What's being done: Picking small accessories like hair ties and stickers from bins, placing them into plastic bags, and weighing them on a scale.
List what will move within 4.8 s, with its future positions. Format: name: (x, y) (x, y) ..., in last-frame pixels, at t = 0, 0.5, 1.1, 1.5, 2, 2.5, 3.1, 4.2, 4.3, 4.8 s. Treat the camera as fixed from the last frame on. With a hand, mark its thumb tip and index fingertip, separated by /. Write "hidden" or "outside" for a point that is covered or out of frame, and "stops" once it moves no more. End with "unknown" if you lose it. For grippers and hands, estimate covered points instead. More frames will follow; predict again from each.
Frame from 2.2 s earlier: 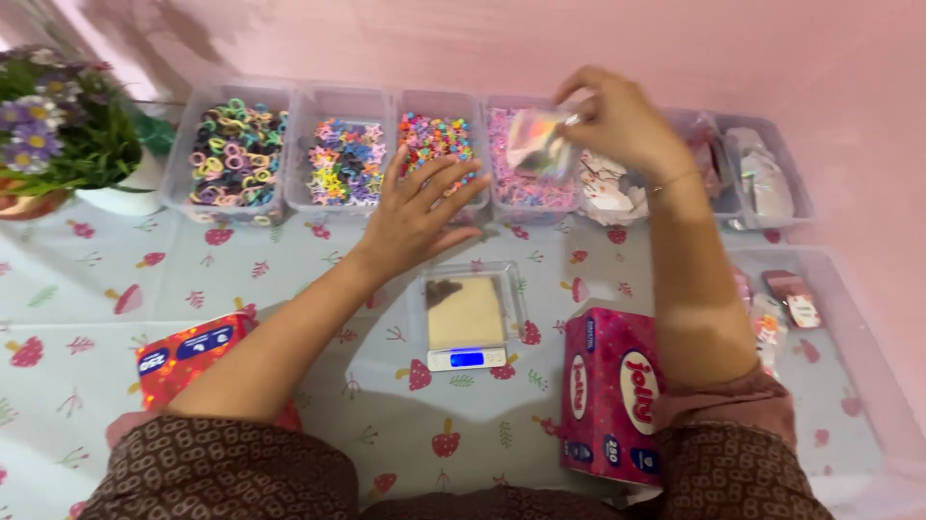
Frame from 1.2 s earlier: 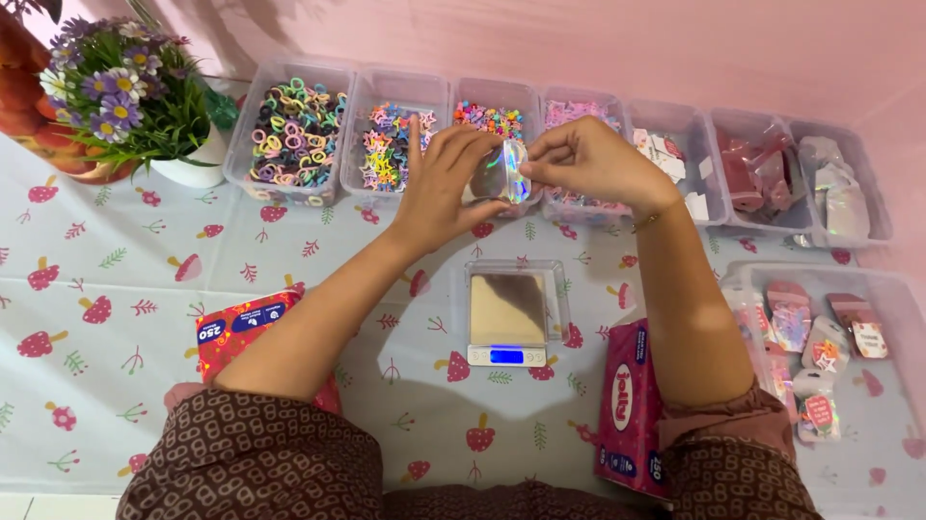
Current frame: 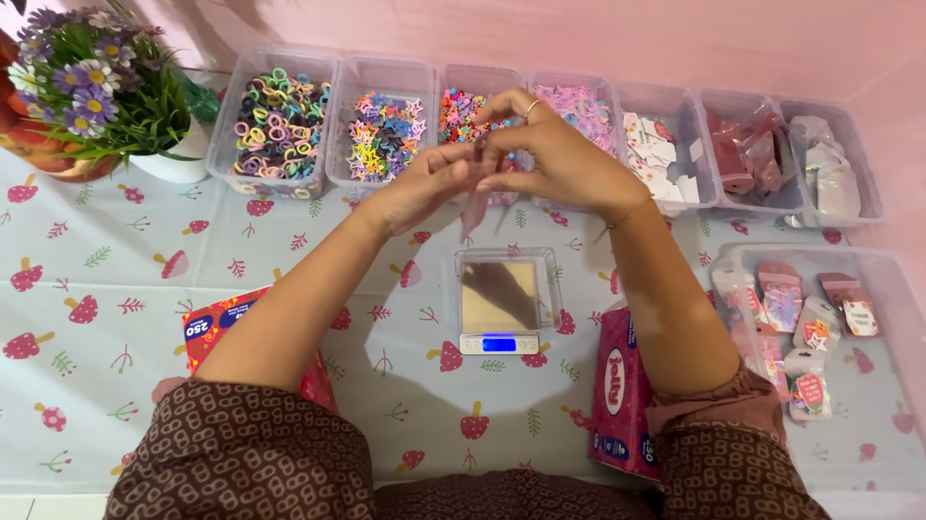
small holographic plastic bag: (475, 195) (481, 157) (489, 166) (488, 167) (488, 165) (476, 157) (482, 179) (471, 183) stops
white printed sticker: hidden hidden hidden hidden (653, 145) (610, 71) hidden (469, 192) (474, 190) hidden
left hand: (468, 169)/(503, 163) (481, 193)/(488, 133) (500, 202)/(502, 136) (499, 208)/(502, 138) (498, 202)/(502, 137) (475, 171)/(489, 130) (472, 176)/(506, 145) (468, 162)/(501, 147) (475, 164)/(503, 137) (481, 174)/(508, 138)
right hand: (479, 186)/(490, 181) (569, 107)/(564, 84) (636, 165)/(641, 152) (627, 171)/(637, 154) (642, 163)/(645, 137) (625, 72)/(631, 51) (499, 138)/(480, 147) (477, 170)/(479, 155) (485, 171)/(484, 156) (490, 169)/(490, 163)

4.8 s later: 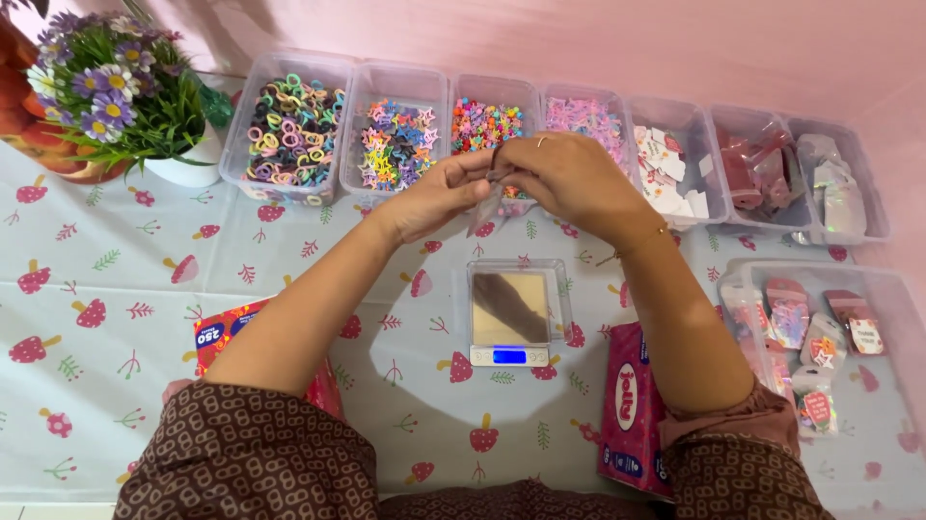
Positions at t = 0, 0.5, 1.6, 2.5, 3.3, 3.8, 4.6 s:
small holographic plastic bag: (488, 195) (491, 168) (468, 131) (474, 133) (477, 137) stops
bunch of pastel mini hair ties: hidden hidden (583, 165) (598, 153) (520, 290) stops
left hand: (497, 183)/(522, 148) (496, 193)/(512, 142) (484, 157)/(472, 104) (486, 161)/(473, 109) (491, 168)/(481, 113) stops
right hand: (504, 179)/(505, 172) (509, 171)/(502, 175) (589, 164)/(574, 167) (591, 156)/(588, 150) (523, 301)/(524, 299) (524, 287)/(532, 292) (517, 284)/(531, 289)

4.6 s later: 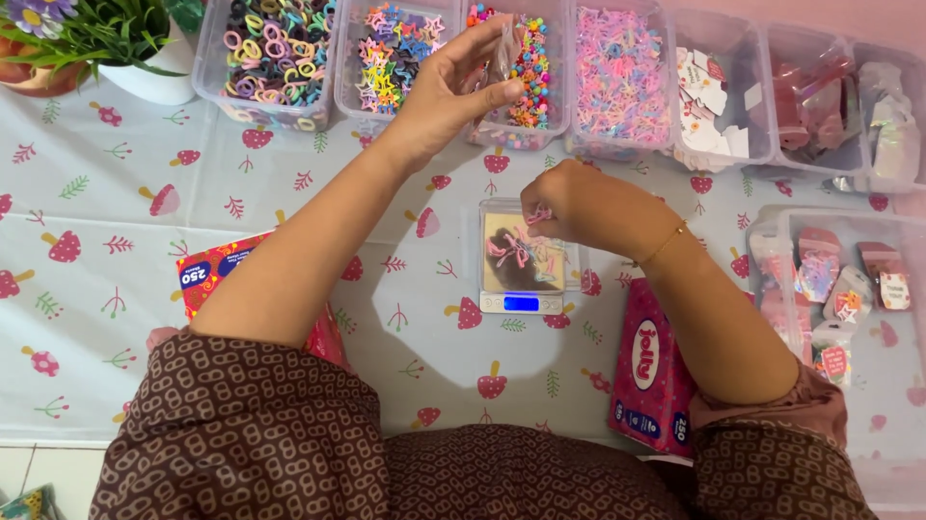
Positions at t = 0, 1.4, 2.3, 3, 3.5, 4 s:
bunch of pastel mini hair ties: (532, 231) (518, 255) stops
bunch of pastel mini hair ties: hidden hidden (648, 74) (605, 96) (621, 81) (622, 84)
right hand: (535, 227)/(550, 234) (586, 114)/(581, 91) (652, 75)/(638, 74) (602, 88)/(598, 95) (621, 79)/(611, 79) (620, 81)/(609, 80)

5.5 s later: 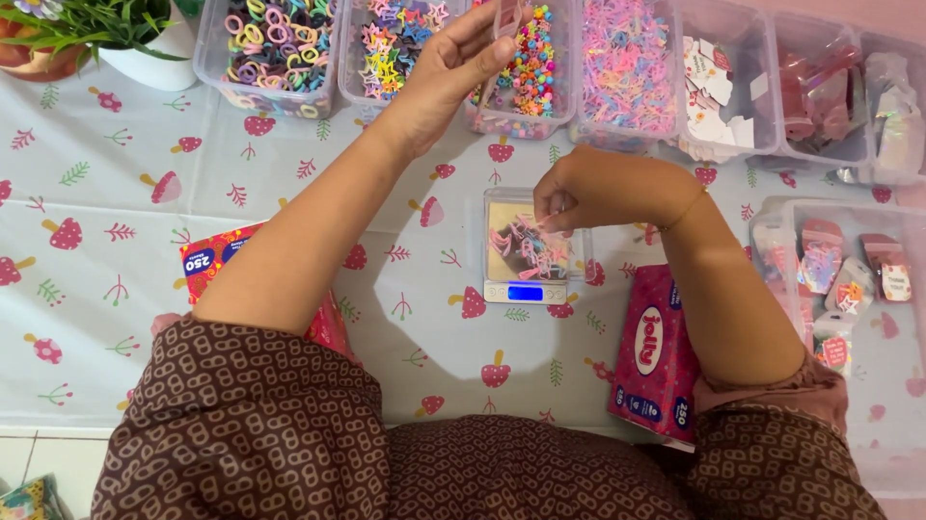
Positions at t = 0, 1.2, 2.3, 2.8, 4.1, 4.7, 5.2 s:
pinch of pastel mini hair ties: hidden hidden hidden hidden (627, 73) (638, 61) (559, 190)
left hand: (510, 50)/outside (514, 50)/(526, 2) (505, 45)/outside (506, 44)/(520, 3) stops
right hand: (548, 224)/(548, 234) (540, 238)/(542, 238) (499, 118)/(485, 125) (528, 91)/(531, 89) (630, 84)/(626, 70) (640, 59)/(637, 65) (565, 198)/(575, 194)

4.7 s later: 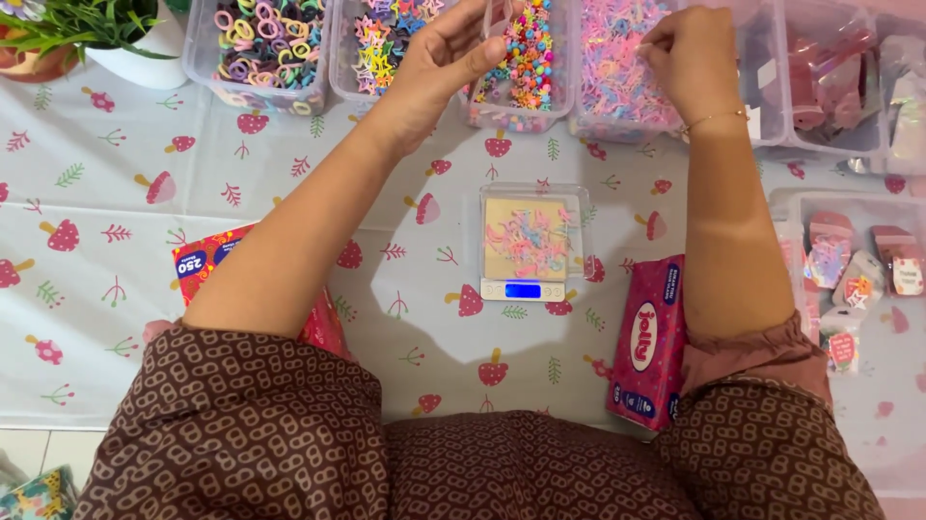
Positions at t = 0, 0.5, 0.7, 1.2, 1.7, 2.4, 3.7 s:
pinch of pastel mini hair ties: (641, 51) (556, 188) (545, 223) (539, 224) (538, 231) (538, 231) hidden
right hand: (643, 48)/(640, 55) (561, 197)/(573, 193) (548, 227)/(575, 214) (550, 231)/(548, 228) (548, 230)/(551, 237) (636, 90)/(598, 100) (554, 224)/(544, 226)

